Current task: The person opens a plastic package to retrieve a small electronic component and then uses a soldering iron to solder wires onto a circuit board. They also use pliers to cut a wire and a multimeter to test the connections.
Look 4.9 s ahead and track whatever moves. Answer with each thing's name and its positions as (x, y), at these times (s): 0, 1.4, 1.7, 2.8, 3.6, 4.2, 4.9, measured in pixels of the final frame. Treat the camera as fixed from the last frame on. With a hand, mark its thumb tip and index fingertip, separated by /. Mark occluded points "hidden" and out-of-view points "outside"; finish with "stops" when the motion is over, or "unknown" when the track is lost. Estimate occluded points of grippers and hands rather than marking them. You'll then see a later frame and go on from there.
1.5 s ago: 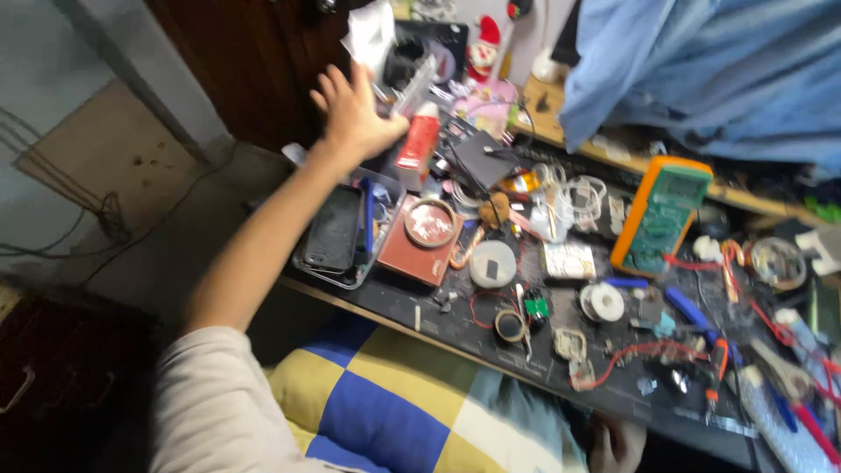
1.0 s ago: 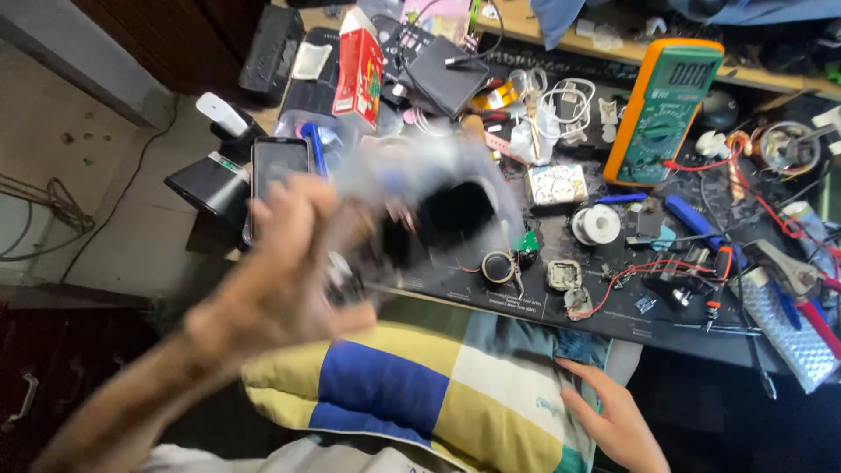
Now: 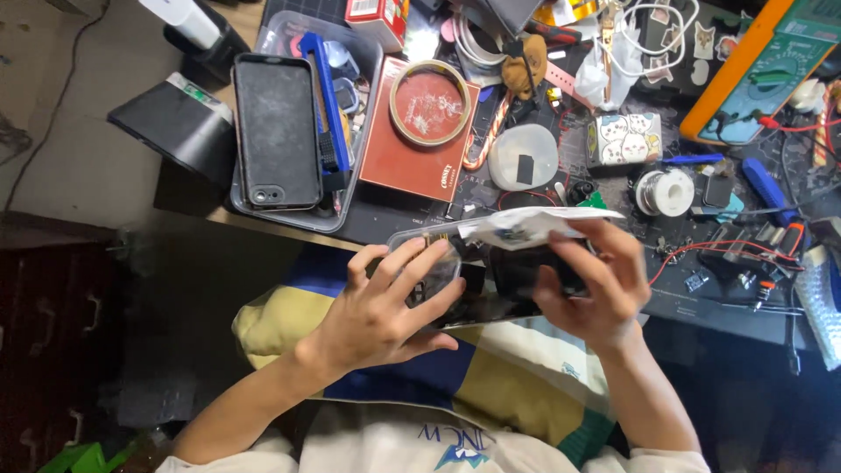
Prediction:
clear plastic parts box: (489, 279) (500, 242) stops
white plastic mailer packet: (532, 226) (722, 222) (723, 225) (698, 247) (696, 265) (691, 259) (689, 233)
black cylindrical device housing: (532, 272) (660, 274) (657, 270) (641, 278) (628, 295) (641, 300) (651, 281)
left hand: (460, 346)/(457, 283) (481, 295)/(480, 264) (466, 309)/(490, 253) (505, 272)/(477, 255) (486, 236)/(476, 239) (477, 247)/(475, 237) (511, 206)/(505, 206)
right hand: (550, 266)/(562, 242) (734, 279)/(797, 241) (740, 275)/(791, 245) (708, 288)/(761, 283) (707, 310)/(783, 305) (718, 309)/(760, 288) (712, 285)/(770, 263)

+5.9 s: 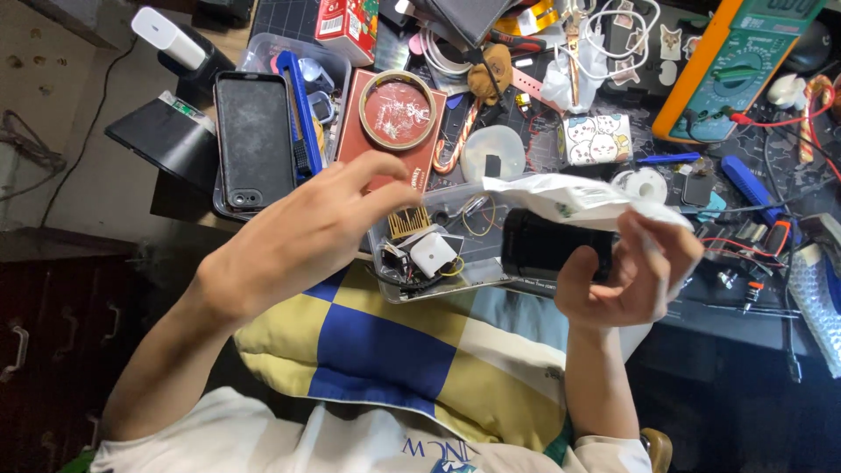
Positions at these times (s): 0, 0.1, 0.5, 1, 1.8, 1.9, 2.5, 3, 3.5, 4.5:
white plastic mailer packet: (585, 201) (561, 202) (487, 208) (470, 186) stops
black cylindrical device housing: (555, 248) (540, 247) (508, 255) (526, 224) stops
black wristwatch with perforated strap: (401, 269) (401, 269) (401, 269) (407, 248) (375, 219) (375, 220) (357, 219) (360, 216) (360, 221) (347, 224)
left hand: (350, 213)/(421, 200) (342, 219)/(407, 207) (402, 275)/(398, 227) (417, 266)/(408, 234) (366, 220)/(367, 216) (360, 223)/(363, 219) (323, 222)/(336, 218) (329, 219)/(341, 217) (328, 226)/(343, 223) (314, 232)/(334, 227)
right hand: (596, 244)/(627, 221) (570, 243)/(600, 223) (499, 243)/(507, 225) (428, 279)/(418, 254) (455, 265)/(433, 256) (465, 259)/(437, 253) (449, 252)/(452, 259) (442, 247)/(447, 251) (457, 257)/(457, 261) (455, 249)/(445, 260)

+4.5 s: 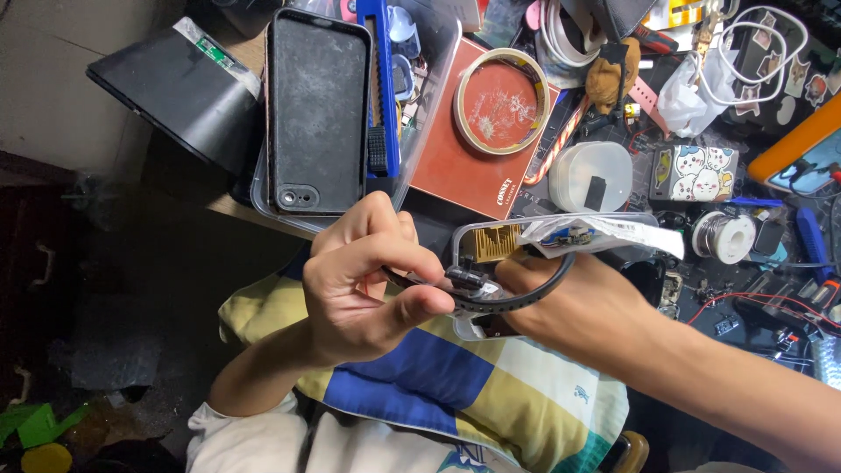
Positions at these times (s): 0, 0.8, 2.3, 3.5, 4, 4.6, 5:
black wristwatch with perforated strap: (480, 290) (482, 290) (492, 288) (505, 288) (507, 289) (508, 297) (482, 310)
small yellow-taped battery with leads: hidden hidden (648, 272) (641, 221) (647, 226) (644, 240) (644, 240)
left hand: (441, 303)/(442, 277) (450, 302)/(446, 276) (451, 294)/(436, 266) (467, 289)/(454, 265) (470, 294)/(453, 270) (467, 306)/(450, 278) (436, 322)/(433, 294)
right hand: (527, 279)/(512, 289) (545, 295)/(556, 295) (680, 267)/(687, 266) (667, 222)/(654, 202) (676, 238)/(677, 199) (598, 352)/(576, 330) (533, 300)/(534, 305)

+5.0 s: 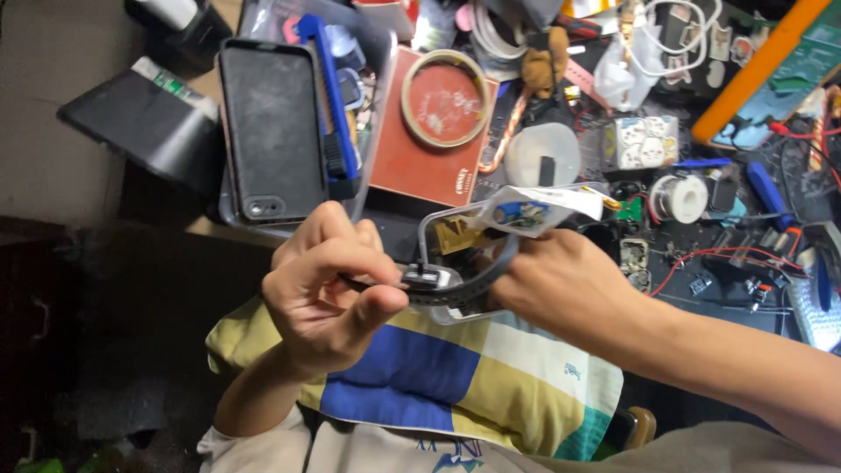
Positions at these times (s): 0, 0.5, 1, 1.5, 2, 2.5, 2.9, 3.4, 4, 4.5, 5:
clear plastic parts box: (506, 260) (506, 260) (506, 260) (506, 260) (506, 260) (506, 260) (511, 259) (520, 222) outside outside outside
white plastic mailer packet: (539, 209) (539, 209) (539, 209) (539, 209) (539, 209) (539, 209) (533, 211) (536, 182) outside outside outside
black cylindrical device housing: (564, 248) (564, 248) (564, 248) (564, 248) (564, 248) (564, 248) (564, 250) (565, 209) outside outside outside
black wristwatch with perforated strap: (440, 282) (437, 286) (445, 292) (463, 301) (470, 298) (494, 297) (486, 290) (498, 259) hidden hidden hidden
short thin red wire: hidden hidden hidden hidden (596, 296) (595, 294) (641, 304) (654, 307) (646, 296) (638, 300) (622, 292)
left hand: (396, 297)/(397, 277) (397, 301)/(399, 281) (407, 305)/(405, 283) (420, 306)/(422, 285) (482, 288)/(469, 280) (490, 297)/(488, 297) (497, 335)/(469, 216) (480, 288)/(452, 209) outside outside outside
right hand: (512, 283)/(513, 287) (493, 268)/(473, 257) (480, 252)/(470, 266) (494, 274)/(490, 281) (606, 297)/(604, 295) (612, 292)/(618, 283) (661, 309)/(666, 297) (681, 307)/(681, 294) (674, 295)/(667, 285) (663, 298)/(658, 286) (648, 292)/(648, 283)

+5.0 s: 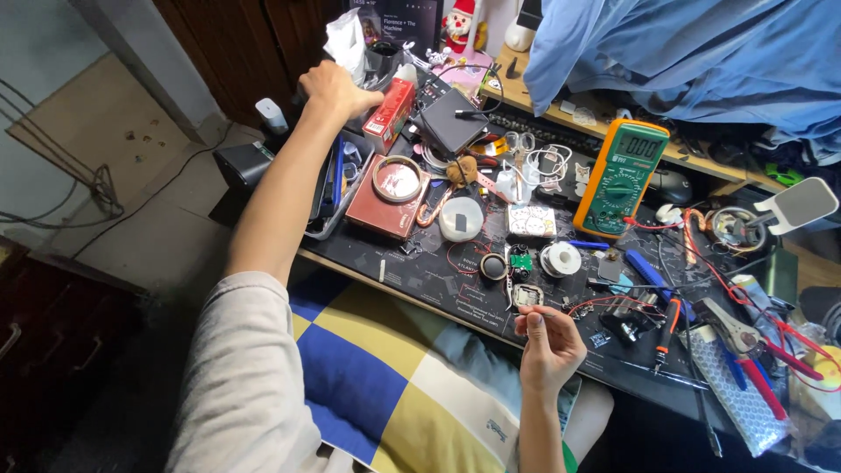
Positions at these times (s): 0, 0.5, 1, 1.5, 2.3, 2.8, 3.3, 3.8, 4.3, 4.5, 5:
clear plastic parts box: (372, 79) (356, 85) (376, 99) stops
white plastic mailer packet: (346, 43) (336, 57) (351, 69) stops
short thin red wire: (515, 315) (519, 318) (525, 308) (503, 269) (487, 293) (425, 277) (515, 303) (633, 337) (632, 361) (630, 346) (615, 325)
red-handled wire stripper: (744, 340) (744, 340) (744, 340) (744, 340) (744, 340) (744, 340) (744, 340) (822, 337) (618, 392) (608, 383) (600, 364)
left hand: (386, 95)/(335, 87) (363, 112)/(314, 88) (432, 182)/(450, 182) (465, 220)/(485, 223) (465, 291)/(464, 286) (424, 265)/(416, 265) (605, 268)/(571, 257) (635, 328)/(642, 340) (637, 354)/(641, 364) (627, 339)/(630, 350) (606, 317)/(616, 328)
right hand: (533, 315)/(534, 310) (537, 320)/(539, 315) (540, 304)/(540, 305) (507, 278)/(510, 277) (512, 286)/(509, 289) (466, 295)/(474, 288) (734, 343)/(796, 319) (774, 361)/outside (587, 397)/(594, 369) (582, 391)/(587, 359) (596, 370)/(581, 353)

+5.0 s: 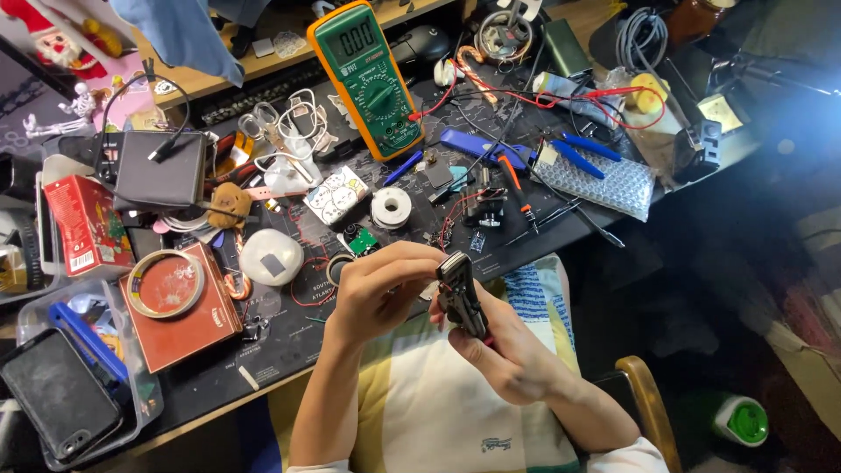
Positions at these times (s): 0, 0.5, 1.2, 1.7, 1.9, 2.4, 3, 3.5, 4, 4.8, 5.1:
short thin red wire: (436, 273) (426, 268) (423, 262) (390, 251) (388, 257) (371, 262) (358, 311) (353, 312) (350, 304) (361, 277) hidden
red-handled wire stripper: (463, 300) (454, 294) (452, 291) (475, 264) (471, 253) (422, 262) (395, 316) (391, 318) (390, 314) (394, 290) (469, 278)
left hand: (422, 275)/(440, 273) (412, 268)/(431, 268) (407, 264)/(422, 266) (379, 245)/(389, 253) (379, 254)/(386, 263) (366, 260)/(371, 271) (348, 307)/(353, 310) (346, 308)/(349, 311) (344, 303)/(345, 309) (350, 279)/(347, 294) (303, 267)/(320, 283)
right hand: (452, 330)/(436, 315) (448, 322)/(432, 314) (441, 316)/(431, 303) (475, 287)/(446, 246) (477, 269)/(449, 219) (416, 288)/(398, 276) (395, 343)/(371, 331) (388, 345)/(373, 337) (389, 339)/(375, 333) (391, 318)/(390, 325) (454, 315)/(426, 278)

